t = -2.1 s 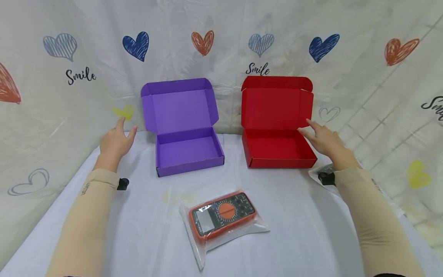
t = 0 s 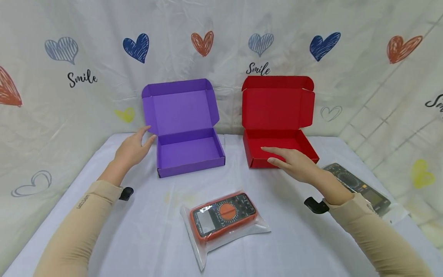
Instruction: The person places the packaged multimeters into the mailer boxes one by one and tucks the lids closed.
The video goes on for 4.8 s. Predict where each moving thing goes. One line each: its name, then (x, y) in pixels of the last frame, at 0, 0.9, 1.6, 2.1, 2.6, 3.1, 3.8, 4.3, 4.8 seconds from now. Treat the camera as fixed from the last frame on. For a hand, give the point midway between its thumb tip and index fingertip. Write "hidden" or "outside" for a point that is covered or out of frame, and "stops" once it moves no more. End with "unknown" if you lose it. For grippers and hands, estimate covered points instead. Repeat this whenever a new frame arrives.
orange multimeter in plastic bag: (224, 217) (224, 217) (224, 217) (223, 218) (222, 218) (222, 217) (225, 203) (221, 181) (214, 164)
left hand: (157, 130) (163, 142) (168, 151) (167, 157) stops
right hand: (271, 157) (235, 193) (223, 216) (222, 222) (221, 223) (222, 224) (228, 208) (224, 186) (218, 169)

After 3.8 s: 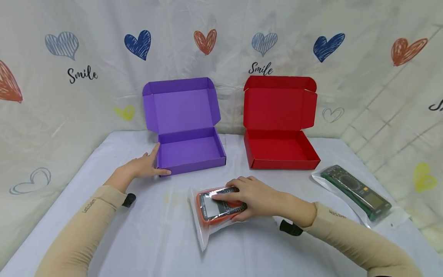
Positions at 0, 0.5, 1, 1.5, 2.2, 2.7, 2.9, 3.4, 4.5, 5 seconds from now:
orange multimeter in plastic bag: (226, 204) (222, 182) (215, 164) (208, 153) (198, 143) (191, 141) (190, 141) (190, 143) (189, 149) (188, 151)
right hand: (229, 209) (226, 186) (220, 169) (212, 157) (198, 146) (191, 143) (190, 144) (189, 146) (188, 152) (187, 153)

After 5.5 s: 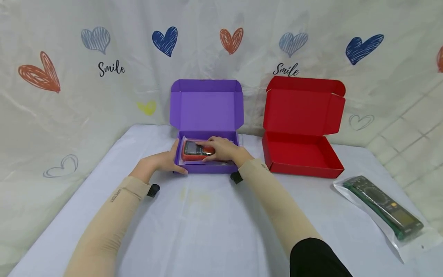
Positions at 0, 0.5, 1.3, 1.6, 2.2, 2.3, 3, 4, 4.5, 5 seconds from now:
left hand: (187, 155) (188, 155) (187, 154) (186, 152) (176, 117) (175, 113) (174, 112) (181, 113) (181, 115) (181, 119)
right hand: (204, 153) (205, 152) (209, 150) (216, 146) (243, 120) (248, 118) (251, 115) (251, 116) (250, 119) (249, 125)

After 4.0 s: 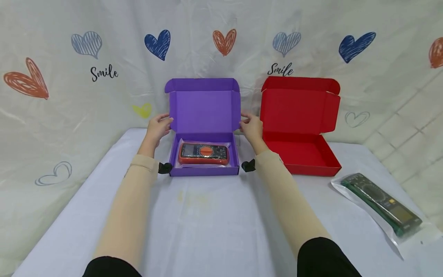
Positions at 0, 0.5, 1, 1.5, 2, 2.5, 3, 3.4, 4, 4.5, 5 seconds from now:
purple mailer box: (204, 140) (205, 140) (203, 140) (203, 142) (203, 142) (203, 143) (204, 146) (203, 148) stops
left hand: (176, 116) (176, 118) (176, 122) (170, 119) (175, 119) (170, 124) (165, 124) (170, 123) (177, 126) (178, 130) (178, 134)
right hand: (246, 117) (246, 120) (245, 126) (239, 129) (241, 131) (244, 133) (247, 126) (245, 123) (242, 129) (239, 135) (238, 140)

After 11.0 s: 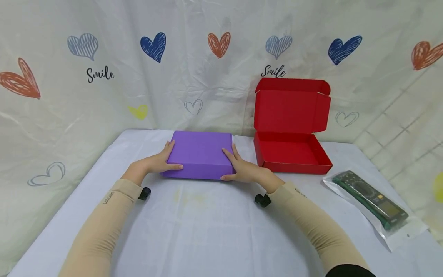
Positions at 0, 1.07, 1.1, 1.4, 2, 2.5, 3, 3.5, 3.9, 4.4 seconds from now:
left hand: (183, 152) (176, 154) (175, 154) (170, 161) (168, 168) (169, 171) (168, 173) stops

